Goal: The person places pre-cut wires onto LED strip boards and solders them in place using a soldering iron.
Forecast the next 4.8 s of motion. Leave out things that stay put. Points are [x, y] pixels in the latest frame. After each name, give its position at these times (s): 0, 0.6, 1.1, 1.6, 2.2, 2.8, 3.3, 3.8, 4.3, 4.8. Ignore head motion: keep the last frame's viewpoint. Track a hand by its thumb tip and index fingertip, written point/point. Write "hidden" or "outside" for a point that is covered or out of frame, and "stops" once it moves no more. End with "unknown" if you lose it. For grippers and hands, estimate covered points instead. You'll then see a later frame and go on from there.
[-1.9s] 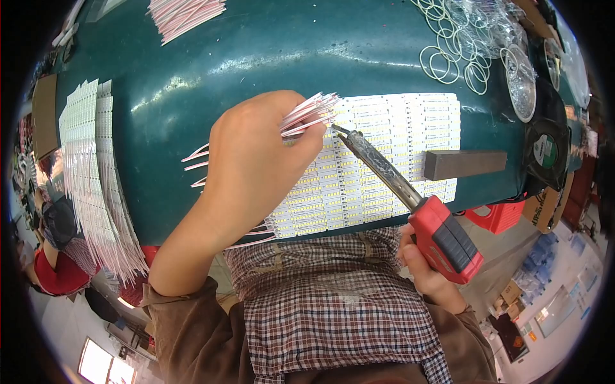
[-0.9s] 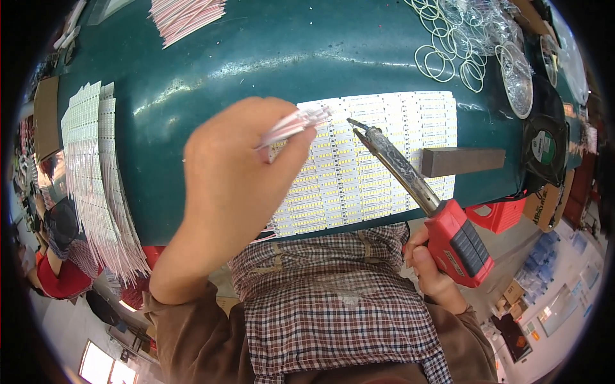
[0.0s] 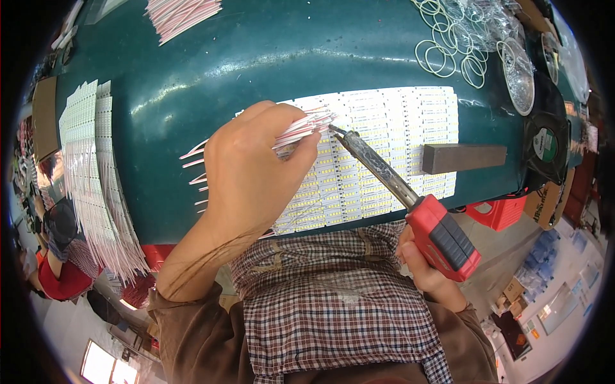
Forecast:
red soldering gun: [418, 206] [422, 209] [424, 212] [420, 208] [433, 206] [438, 209] [436, 210] [419, 211] [417, 211] [422, 217]
bunch of pink-white wires: [298, 129] [299, 128] [301, 128] [304, 129] [303, 125] [231, 90] [294, 127] [299, 131] [301, 133] [302, 128]
right hand: [394, 248]/[397, 234] [395, 251]/[399, 241] [397, 252]/[398, 240] [394, 249]/[398, 235] [400, 249]/[403, 241] [403, 250]/[406, 244] [402, 252]/[404, 243] [394, 252]/[398, 237] stops

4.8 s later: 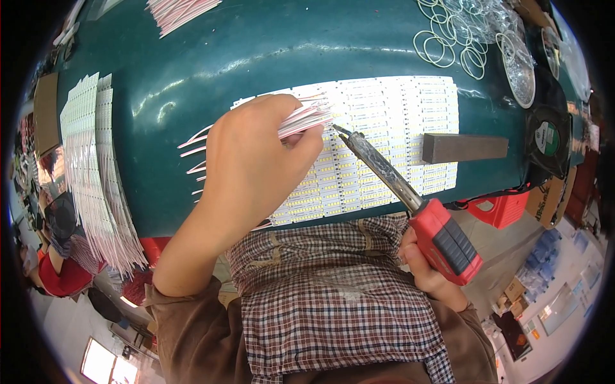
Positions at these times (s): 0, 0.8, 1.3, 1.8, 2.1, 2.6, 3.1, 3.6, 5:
red soldering gun: [424, 211] [437, 208] [442, 193] [504, 152] [532, 137] [521, 126] [520, 117] [519, 121] [523, 134]
bunch of pink-white wires: [301, 119] [301, 119] [291, 102] [145, 116] [166, 95] [173, 85] [180, 79] [182, 85] [166, 123]
left hand: [312, 131]/[298, 125] [312, 130]/[297, 123] [293, 109]/[283, 112] [148, 108]/[160, 99] [167, 97]/[177, 88] [175, 85]/[184, 79] [182, 81]/[191, 77] [182, 86]/[195, 85] [191, 113]/[190, 113]
right hand: [395, 251]/[399, 236] [404, 247]/[408, 241] [414, 230]/[416, 229] [477, 178]/[474, 179] [513, 145]/[504, 145] [509, 130]/[502, 123] [510, 124]/[502, 117] [508, 130]/[500, 123] [506, 154]/[498, 146]

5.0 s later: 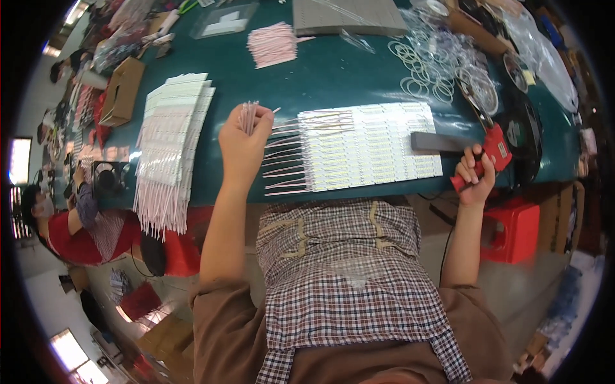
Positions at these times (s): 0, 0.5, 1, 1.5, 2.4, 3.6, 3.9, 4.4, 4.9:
red soldering gun: [493, 134] [484, 149] [421, 208] [417, 207] [418, 212] [436, 217] [433, 217] [428, 218] [418, 214]
bunch of pink-white wires: [249, 117] [327, 128] [335, 135] [338, 136] [338, 136] [311, 104] [326, 129] [333, 141] [338, 140]
left hand: [267, 115]/[265, 116] [336, 134]/[324, 138] [345, 138]/[329, 141] [345, 137]/[330, 140] [345, 139]/[330, 139] [323, 107]/[321, 108] [338, 136]/[330, 135] [342, 145]/[328, 150] [344, 145]/[332, 147]
right hand: [485, 156]/[476, 151] [471, 174]/[461, 166] [403, 239]/[408, 224] [398, 236]/[402, 222] [399, 240]/[405, 226] [410, 245]/[414, 234] [407, 244]/[413, 234] [404, 246]/[410, 233] [400, 243]/[404, 229]

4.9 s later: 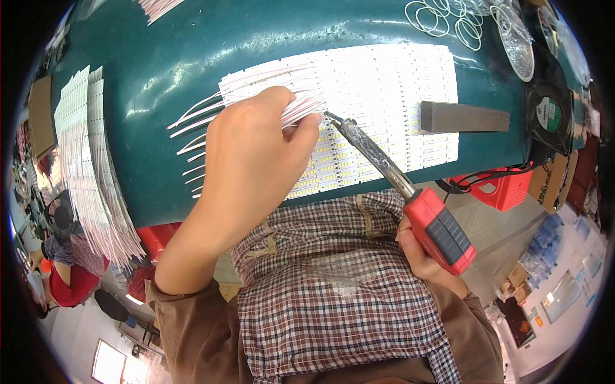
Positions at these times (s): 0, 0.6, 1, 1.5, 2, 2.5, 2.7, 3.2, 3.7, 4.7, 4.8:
red soldering gun: [416, 200] [420, 203] [416, 203] [431, 204] [438, 211] [427, 209] [422, 206] [416, 203] [421, 208] [426, 210] [427, 209]
left hand: [308, 119]/[289, 122] [310, 118]/[290, 120] [312, 120]/[292, 122] [307, 116]/[289, 119] [299, 122]/[292, 118] [307, 132]/[290, 129] [315, 128]/[291, 136] [317, 124]/[298, 125] [313, 126]/[292, 135] [313, 128]/[296, 125] [312, 125]/[293, 129]
right hand: [391, 236]/[397, 219] [394, 237]/[400, 223] [391, 237]/[397, 222] [399, 239]/[404, 226] [404, 243]/[409, 231] [399, 243]/[406, 226] [397, 241]/[404, 225] [393, 241]/[399, 225] [397, 241]/[405, 226] stops

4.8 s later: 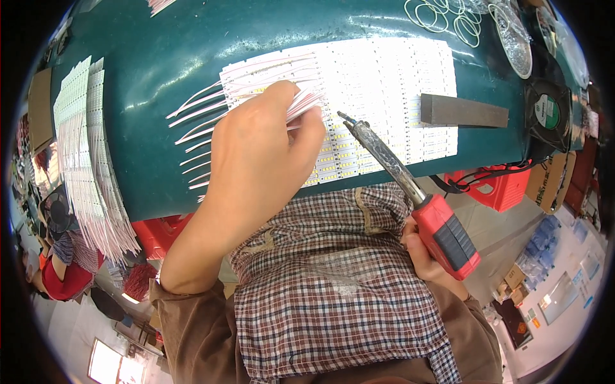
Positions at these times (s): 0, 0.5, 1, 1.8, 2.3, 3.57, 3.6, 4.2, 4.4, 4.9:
red soldering gun: [427, 205] [434, 212] [417, 211] [421, 212] [418, 211] [433, 218] [433, 218] [419, 214] [418, 213] [420, 219]
bunch of pink-white wires: [302, 105] [278, 110] [299, 125] [302, 125] [301, 123] [292, 134] [292, 136] [304, 133] stops
left hand: [311, 117]/[291, 121] [291, 113]/[275, 110] [313, 133]/[294, 133] [312, 131]/[294, 133] [314, 133]/[298, 129] [297, 132]/[286, 125] [303, 137]/[291, 129] [317, 137]/[297, 139] stops
right hand: [398, 239]/[405, 221] [401, 245]/[408, 228] [395, 243]/[404, 227] [396, 243]/[405, 228] [395, 244]/[405, 228] [403, 250]/[410, 236] [402, 251]/[409, 236] stops

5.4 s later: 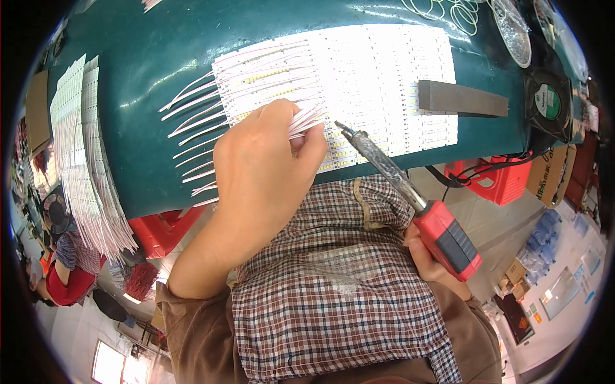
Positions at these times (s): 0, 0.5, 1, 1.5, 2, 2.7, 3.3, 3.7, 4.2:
bunch of pink-white wires: [304, 122] [282, 102] [284, 126] [292, 139] [293, 137] [294, 136] [294, 136] [297, 134] [238, 117]
left hand: [314, 129]/[295, 127] [287, 116]/[277, 117] [295, 139]/[285, 133] [310, 147]/[288, 146] [311, 138]/[289, 144] [310, 135]/[291, 137] [312, 137]/[290, 139] [305, 137]/[289, 142] [261, 118]/[249, 110]

